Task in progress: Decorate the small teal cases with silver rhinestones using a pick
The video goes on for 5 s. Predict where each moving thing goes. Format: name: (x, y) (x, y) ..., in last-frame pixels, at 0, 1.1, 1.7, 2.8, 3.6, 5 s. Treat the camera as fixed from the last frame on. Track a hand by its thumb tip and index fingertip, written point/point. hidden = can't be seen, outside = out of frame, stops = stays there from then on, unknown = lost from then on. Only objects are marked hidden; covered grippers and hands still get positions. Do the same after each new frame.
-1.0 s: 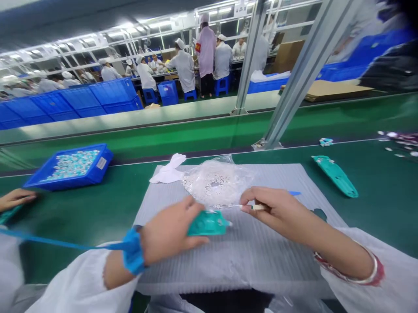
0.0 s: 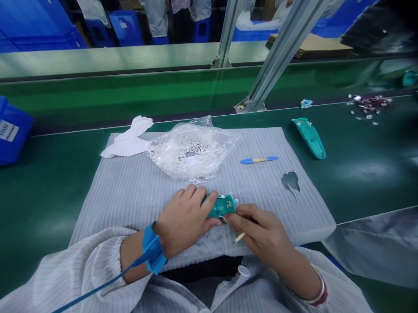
teal plastic case: (216, 206) (216, 207) (218, 206) (229, 209) (230, 208) (225, 217)
thin cream pick: (240, 237) (242, 242) (235, 243) (238, 219) (236, 219) (232, 227)
left hand: (221, 223)/(216, 196) (219, 224)/(218, 197) (218, 222)/(218, 197) (229, 217)/(223, 209) (229, 216)/(222, 212) (232, 226)/(218, 210)
right hand: (235, 221)/(223, 219) (239, 224)/(228, 220) (235, 225)/(222, 219) (251, 237)/(235, 223) (247, 240)/(234, 233) (246, 239)/(231, 237)

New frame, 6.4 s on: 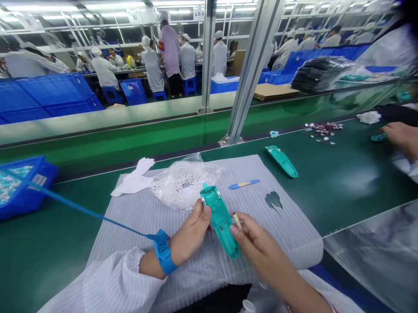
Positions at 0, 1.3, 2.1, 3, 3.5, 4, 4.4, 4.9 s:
teal plastic case: (220, 221) (271, 161) (271, 161) (271, 161) hidden hidden hidden hidden
teal plastic case: hidden (66, 208) (168, 230) (203, 243) (193, 232) (198, 225) (205, 234) (207, 236)
thin cream pick: (237, 222) (190, 185) (220, 190) (250, 243) (241, 242) (241, 235) (235, 262) (228, 272)
right hand: (235, 222)/(228, 216) (190, 188)/(192, 188) (206, 201)/(208, 205) (226, 236)/(216, 241) (222, 229)/(217, 232) (220, 229)/(215, 231) (225, 246)/(215, 246) (221, 250)/(217, 254)

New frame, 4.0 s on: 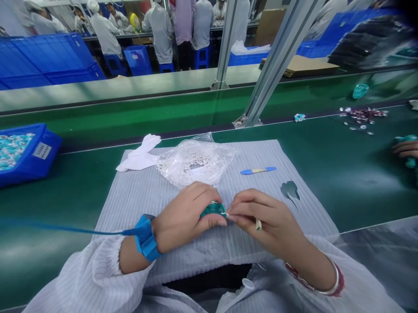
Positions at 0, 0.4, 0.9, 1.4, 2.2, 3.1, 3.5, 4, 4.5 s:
teal plastic case: (211, 210) (213, 218) (216, 220) (218, 220) (221, 218) stops
thin cream pick: (258, 224) (243, 247) (234, 255) (231, 242) (231, 230) (231, 233) (230, 232) (226, 236) (223, 238)
left hand: (225, 223)/(223, 207) (218, 245)/(223, 210) (215, 243)/(225, 216) (224, 238)/(225, 216) (223, 229)/(221, 220) (223, 229)/(220, 224) (224, 228)/(223, 223) (220, 236)/(220, 223) (223, 238)/(221, 224)
right hand: (233, 215)/(227, 217) (233, 230)/(222, 229) (228, 234)/(222, 237) (233, 232)/(221, 230) (244, 248)/(232, 242) (245, 253)/(233, 247) (245, 251)/(232, 242) (241, 255)/(227, 246) (237, 255)/(224, 249)

